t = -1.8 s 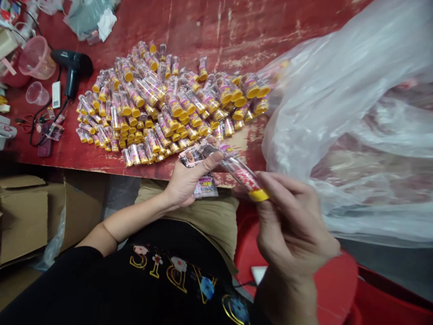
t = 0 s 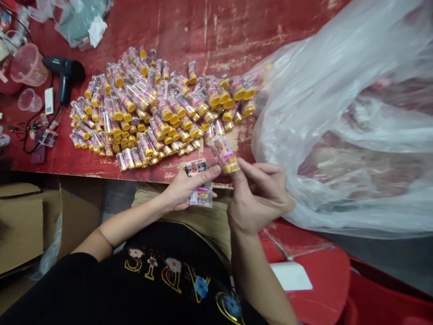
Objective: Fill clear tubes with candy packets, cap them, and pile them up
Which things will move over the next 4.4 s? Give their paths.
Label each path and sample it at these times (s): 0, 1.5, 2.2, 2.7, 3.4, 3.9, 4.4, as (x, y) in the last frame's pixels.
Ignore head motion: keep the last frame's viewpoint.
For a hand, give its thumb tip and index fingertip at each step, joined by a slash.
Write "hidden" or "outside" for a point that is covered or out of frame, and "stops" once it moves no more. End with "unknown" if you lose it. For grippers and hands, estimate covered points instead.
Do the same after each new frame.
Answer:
stack of printed packets: (199, 184) (209, 170) (197, 169) (204, 178) (194, 170) (196, 167) (202, 163)
clear tube with yellow cap: hidden hidden (256, 176) (231, 168) (215, 113) hidden hidden
left hand: (226, 165)/(222, 168) (241, 147)/(218, 149) (217, 140)/(209, 148) (240, 161)/(224, 140) (202, 147)/(206, 142) (210, 144)/(207, 153) (219, 133)/(204, 142)
right hand: (234, 164)/(241, 154) (332, 108)/(321, 114) (248, 193)/(271, 177) (241, 186)/(256, 167) (227, 123)/(225, 115) (378, 58)/(357, 88) unknown

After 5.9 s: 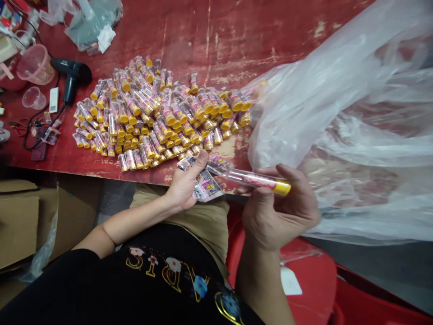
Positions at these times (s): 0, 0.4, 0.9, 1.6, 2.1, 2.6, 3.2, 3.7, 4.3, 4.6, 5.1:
stack of printed packets: (202, 179) (202, 178) (203, 179) (209, 191) (200, 176) (186, 168) (210, 156) (211, 167) (206, 165) (192, 172) (197, 172)
clear tube with yellow cap: (259, 181) (247, 179) (232, 178) (231, 171) (214, 147) hidden hidden hidden hidden hidden hidden
clear tube with yellow cap: hidden hidden hidden hidden hidden hidden hidden hidden hidden (249, 172) (247, 186)
left hand: (215, 149)/(208, 158) (226, 159)/(213, 158) (230, 164)/(216, 156) (248, 187)/(234, 170) (216, 156)/(209, 153) (202, 146)/(196, 145) (247, 138)/(218, 146) (243, 151)/(218, 151) (235, 152)/(214, 147) (216, 152)/(198, 158) (227, 160)/(213, 155)
right hand: (251, 181)/(273, 165) (246, 190)/(262, 174) (238, 196)/(248, 180) (237, 185)/(244, 178) (224, 156)/(226, 151) (205, 159)/(208, 160) (341, 101)/(334, 101) (314, 77)/(321, 68) unknown

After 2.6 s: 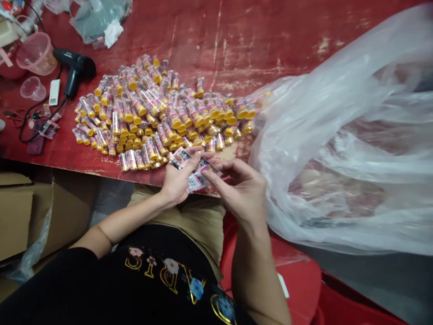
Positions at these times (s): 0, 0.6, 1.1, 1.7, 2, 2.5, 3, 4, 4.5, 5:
stack of printed packets: (191, 172) (216, 162) (216, 172) (211, 171) (197, 177) (204, 177) (206, 185) (199, 189) (186, 184) (209, 185)
clear tube with yellow cap: hidden hidden hidden hidden (254, 180) (253, 194) (240, 194) (227, 158) hidden hidden
left hand: (209, 151)/(202, 149) (257, 147)/(224, 152) (250, 159)/(223, 156) (243, 160)/(219, 153) (224, 158)/(203, 163) (237, 168)/(220, 160) (245, 179)/(226, 173) (223, 171)/(216, 164) (204, 164)/(199, 167) (231, 162)/(217, 174)
right hand: (211, 164)/(213, 166) (344, 116)/(337, 116) (319, 90)/(327, 81) unknown

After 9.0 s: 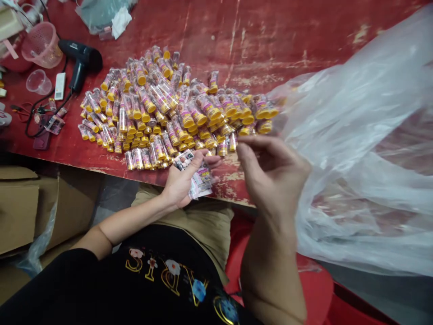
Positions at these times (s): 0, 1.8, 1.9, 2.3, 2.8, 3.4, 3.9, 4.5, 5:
stack of printed packets: (195, 175) (232, 191) (231, 190) (216, 179) (214, 180) (209, 185) (199, 185) (204, 195) (205, 195)
clear tube with yellow cap: hidden hidden hidden hidden outside (243, 207) (201, 258) (271, 218) (249, 211)
left hand: (210, 149)/(207, 153) (271, 177)/(240, 178) (271, 174)/(240, 176) (251, 166)/(226, 164) (244, 164)/(224, 161) (233, 163)/(215, 169) (210, 163)/(210, 166) (230, 176)/(218, 184) (234, 176)/(221, 183)

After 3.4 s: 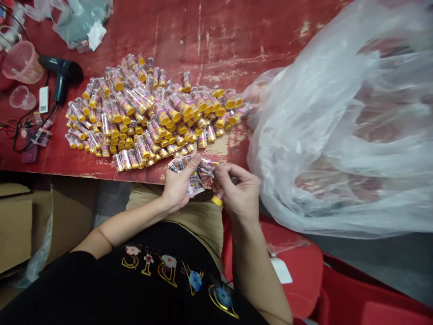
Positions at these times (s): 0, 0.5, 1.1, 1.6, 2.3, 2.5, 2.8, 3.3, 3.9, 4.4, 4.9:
stack of printed packets: (190, 176) (184, 178) (188, 187) (189, 186) (195, 193) (195, 193) (195, 192) (186, 180) (195, 180) (186, 179) (191, 177)
clear tube with yellow cap: (222, 192) (193, 246) (244, 198) (226, 194) (216, 183) (216, 182) (215, 180) (235, 104) hidden hidden hidden
left hand: (206, 154)/(195, 161) (191, 157)/(191, 159) (207, 166)/(200, 175) (209, 165)/(202, 173) (225, 188)/(213, 162) (228, 189)/(214, 163) (228, 187)/(211, 161) (193, 156)/(196, 153) (209, 161)/(206, 164) (204, 161)/(195, 167) (210, 157)/(200, 163)
right hand: (218, 162)/(216, 173) (192, 243)/(180, 228) (237, 199)/(248, 190) (225, 207)/(243, 191) (222, 197)/(231, 188) (222, 194)/(229, 188) (222, 191)/(230, 187) (242, 110)/(243, 109) (313, 102)/(293, 120) (300, 93)/(304, 94) (375, 65)/(345, 91)

